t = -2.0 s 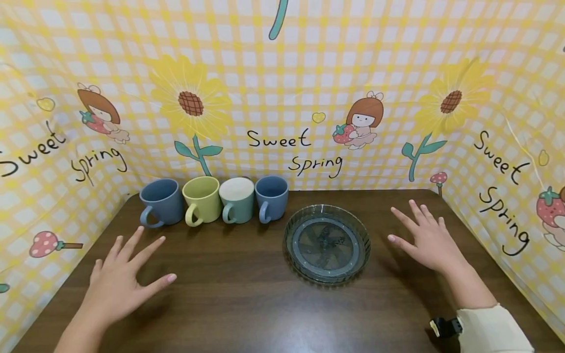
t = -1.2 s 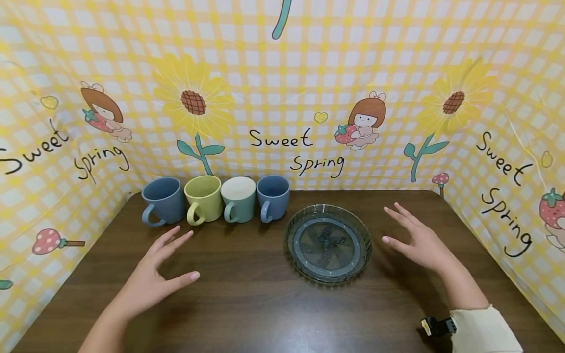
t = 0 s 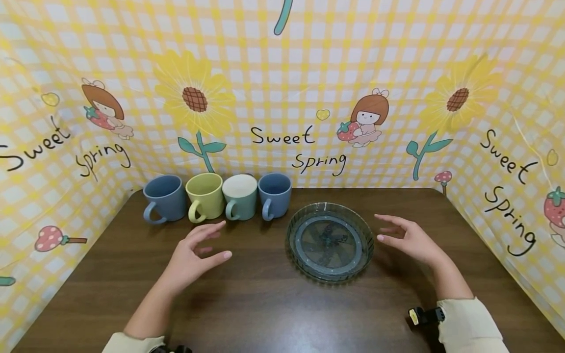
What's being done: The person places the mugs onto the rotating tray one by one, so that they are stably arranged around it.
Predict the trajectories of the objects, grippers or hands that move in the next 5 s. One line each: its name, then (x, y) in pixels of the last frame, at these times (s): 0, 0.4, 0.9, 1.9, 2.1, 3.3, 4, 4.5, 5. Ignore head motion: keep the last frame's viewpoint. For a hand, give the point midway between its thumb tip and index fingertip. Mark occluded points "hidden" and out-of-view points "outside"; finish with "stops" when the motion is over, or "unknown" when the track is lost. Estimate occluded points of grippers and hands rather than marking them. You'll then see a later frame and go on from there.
left hand: (219, 235) (228, 235) (237, 231) (249, 219) (251, 218) (260, 211) (257, 213) stops

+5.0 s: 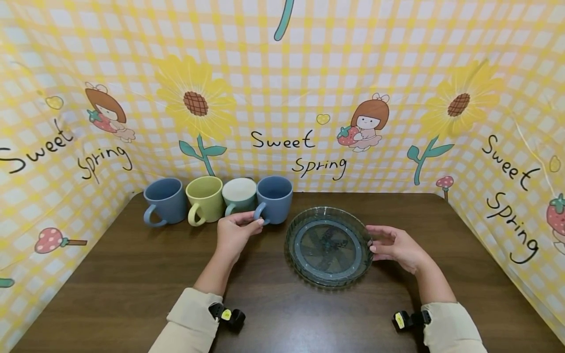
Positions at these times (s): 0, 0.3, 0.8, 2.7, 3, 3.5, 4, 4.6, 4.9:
small blue mug: (275, 200) (277, 199) (283, 198) (313, 203) (319, 205) (326, 211) stops
left hand: (253, 216) (253, 216) (256, 213) (277, 208) (282, 207) (289, 209) stops

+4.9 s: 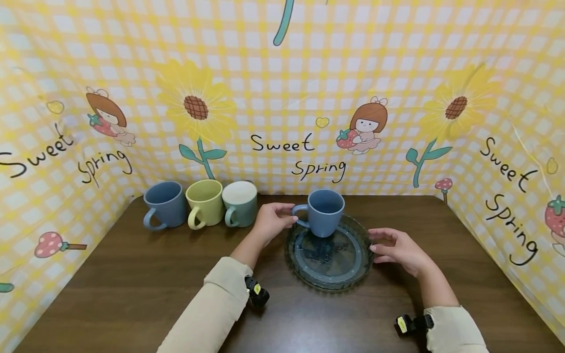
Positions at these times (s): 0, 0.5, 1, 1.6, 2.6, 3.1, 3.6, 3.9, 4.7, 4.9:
small blue mug: (325, 213) (325, 213) (325, 213) (329, 213) (334, 213) (336, 214) (338, 214) (340, 214) stops
left hand: (287, 211) (282, 215) (277, 220) (268, 221) (242, 225) (228, 225) (221, 223) (220, 222) (224, 215) (225, 214)
right hand: (359, 239) (358, 232) (354, 230) (357, 234) (358, 240) (359, 243) (360, 246) stops

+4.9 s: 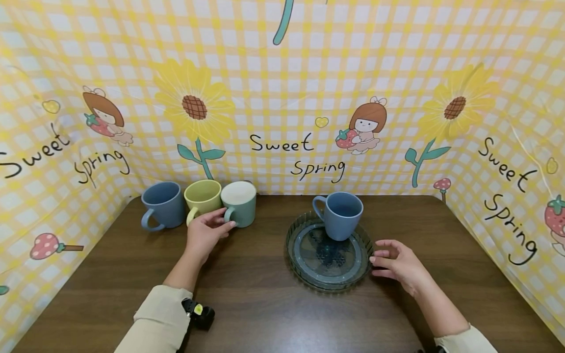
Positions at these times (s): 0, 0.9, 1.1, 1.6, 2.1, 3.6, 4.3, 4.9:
teal mug with white interior: (239, 204) (239, 204) (239, 205) (242, 209) (243, 210) (259, 206) (272, 205) (283, 206)
left hand: (223, 215) (220, 216) (218, 216) (217, 219) (218, 221) (230, 214) (242, 211) (252, 210)

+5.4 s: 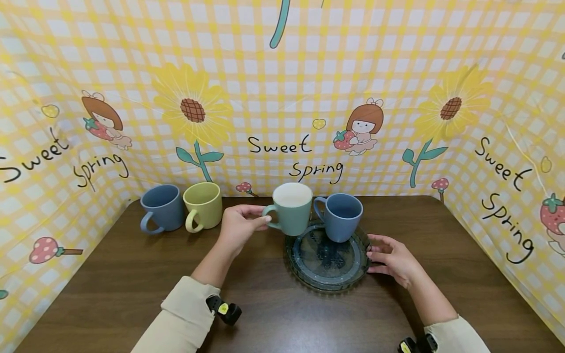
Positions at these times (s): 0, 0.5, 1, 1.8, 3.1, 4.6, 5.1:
teal mug with white interior: (292, 209) (303, 215) (307, 219) stops
left hand: (260, 213) (270, 218) (276, 224) (278, 224) (273, 227) (233, 238) (218, 239)

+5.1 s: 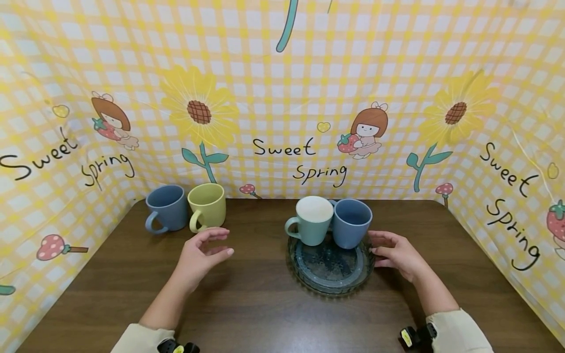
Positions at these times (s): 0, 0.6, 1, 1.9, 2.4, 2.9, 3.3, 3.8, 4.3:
small blue mug: (351, 224) (353, 225) (356, 226) (357, 229) stops
teal mug with white interior: (313, 221) (315, 219) (318, 218) (320, 218) (322, 217) stops
left hand: (222, 239) (207, 239) (197, 234) (188, 226) stops
right hand: (359, 240) (360, 245) (361, 247) (361, 251) (362, 252) (361, 254) (364, 252) (363, 244) (362, 245)

